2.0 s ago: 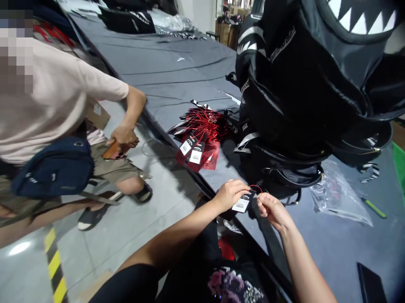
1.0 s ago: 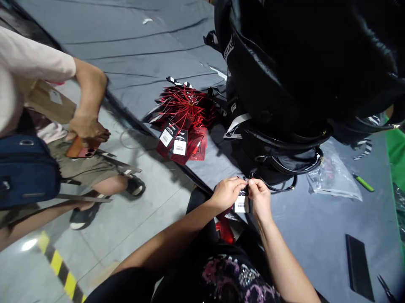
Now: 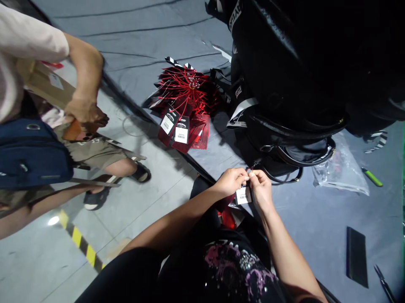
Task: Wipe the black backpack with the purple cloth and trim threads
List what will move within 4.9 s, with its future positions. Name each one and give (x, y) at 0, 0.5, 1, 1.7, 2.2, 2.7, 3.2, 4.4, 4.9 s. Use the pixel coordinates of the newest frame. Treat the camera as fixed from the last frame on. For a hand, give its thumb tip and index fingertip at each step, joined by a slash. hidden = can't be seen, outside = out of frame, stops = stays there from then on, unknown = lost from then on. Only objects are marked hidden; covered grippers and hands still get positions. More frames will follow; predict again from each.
black and red hang tag with red string: (242, 195) (242, 194) (243, 193) (239, 191) (237, 192) (234, 193) (226, 186) stops
black and red hang tag with red string: hidden hidden hidden hidden hidden hidden hidden (182, 135) (191, 161)
left hand: (247, 177)/(247, 184) (247, 178)/(247, 182) (246, 178)/(247, 179) (246, 176)/(246, 179) (247, 176)/(247, 180) (245, 174)/(246, 179) (244, 172)/(245, 174) (185, 102)/(187, 108) (158, 124)/(162, 117)
right hand: (250, 173)/(250, 177) (250, 173)/(250, 177) (250, 173)/(250, 176) (248, 173)/(250, 175) (249, 173)/(250, 175) (248, 173)/(249, 173) (248, 171)/(248, 171) (189, 82)/(194, 87) (182, 139)/(179, 116)

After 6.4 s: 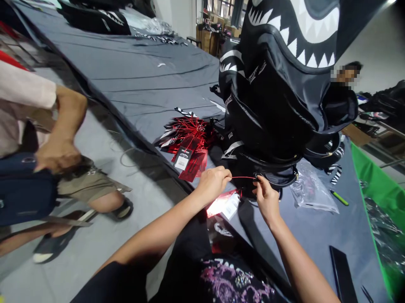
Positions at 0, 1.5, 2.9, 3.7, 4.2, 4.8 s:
black and red hang tag with red string: (215, 195) (238, 204) (238, 201) (238, 200) (238, 190) (238, 197)
left hand: (228, 178)/(230, 180) (252, 192)/(255, 192) (249, 189)/(247, 193) (246, 189)/(247, 190) (246, 186)/(248, 187) (247, 186)/(249, 187)
right hand: (258, 185)/(256, 177) (255, 183)/(255, 187) (250, 184)/(251, 188) stops

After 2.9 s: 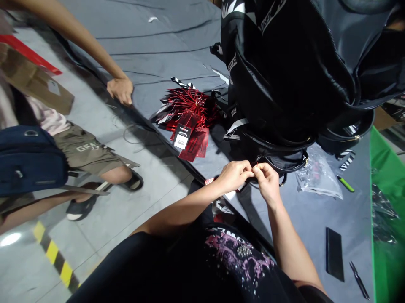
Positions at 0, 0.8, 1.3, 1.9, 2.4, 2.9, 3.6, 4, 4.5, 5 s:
black and red hang tag with red string: (239, 185) (239, 187) (238, 177) (239, 184) (234, 185) (233, 187) (230, 183) (245, 194) stops
black and red hang tag with red string: hidden hidden hidden hidden hidden hidden hidden hidden (184, 138) (174, 134)
left hand: (252, 173)/(250, 177) (249, 172)/(250, 174) (249, 170)/(252, 171) (250, 169)/(252, 171) (249, 169)/(252, 170) (247, 168)/(251, 170) (247, 167)/(250, 168) (194, 115)/(195, 117) (192, 108)/(194, 111) (188, 110)/(188, 113)
right hand: (254, 168)/(254, 172) (254, 169)/(254, 172) (254, 168)/(253, 171) (255, 167)/(254, 169) (253, 166)/(253, 169) (251, 166)/(253, 168) (250, 165)/(252, 167) (231, 160)/(233, 151) (196, 104)/(201, 105) unknown

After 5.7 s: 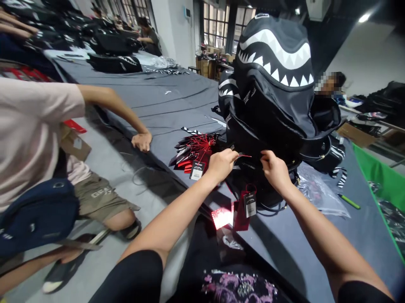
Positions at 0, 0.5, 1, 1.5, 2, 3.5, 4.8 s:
black and red hang tag with red string: (223, 179) (237, 176) (240, 178) (246, 181) (242, 183) (244, 184) (229, 169)
left hand: (236, 158)/(239, 158) (250, 159)/(251, 162) (242, 160)/(241, 158) (254, 165)/(256, 166) (252, 165)/(255, 167) (253, 166)/(255, 166) (254, 163)/(258, 163)
right hand: (261, 161)/(257, 154) (264, 159)/(263, 164) (261, 164)/(263, 168) (255, 161)/(256, 165) stops

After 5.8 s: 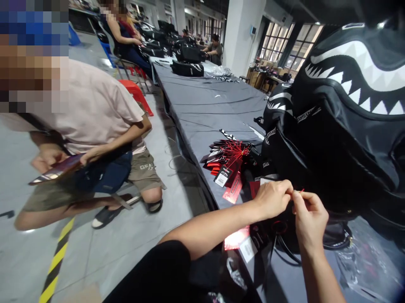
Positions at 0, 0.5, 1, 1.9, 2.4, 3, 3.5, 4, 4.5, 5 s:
black and red hang tag with red string: (261, 187) (257, 186) (270, 202) stops
black and red hang tag with red string: hidden hidden (219, 162) (208, 152) (243, 206) (252, 209) (259, 203) (316, 214) (317, 233) (305, 226)
left hand: (289, 194)/(292, 194) (285, 192)/(287, 193) (230, 151)/(231, 152) (222, 139)/(219, 142) (282, 179)/(281, 180) (294, 184)/(296, 186) (312, 191)/(313, 192) (327, 204)/(326, 192) (349, 225)/(344, 223) (339, 215)/(336, 215)
right hand: (293, 192)/(295, 196) (290, 190)/(291, 195) (252, 173)/(253, 163) (235, 155)/(237, 149) (338, 202)/(345, 188) (352, 214)/(346, 198) (348, 208)/(337, 200) (356, 225)/(342, 219) (351, 215)/(343, 215) (354, 211)/(346, 212)

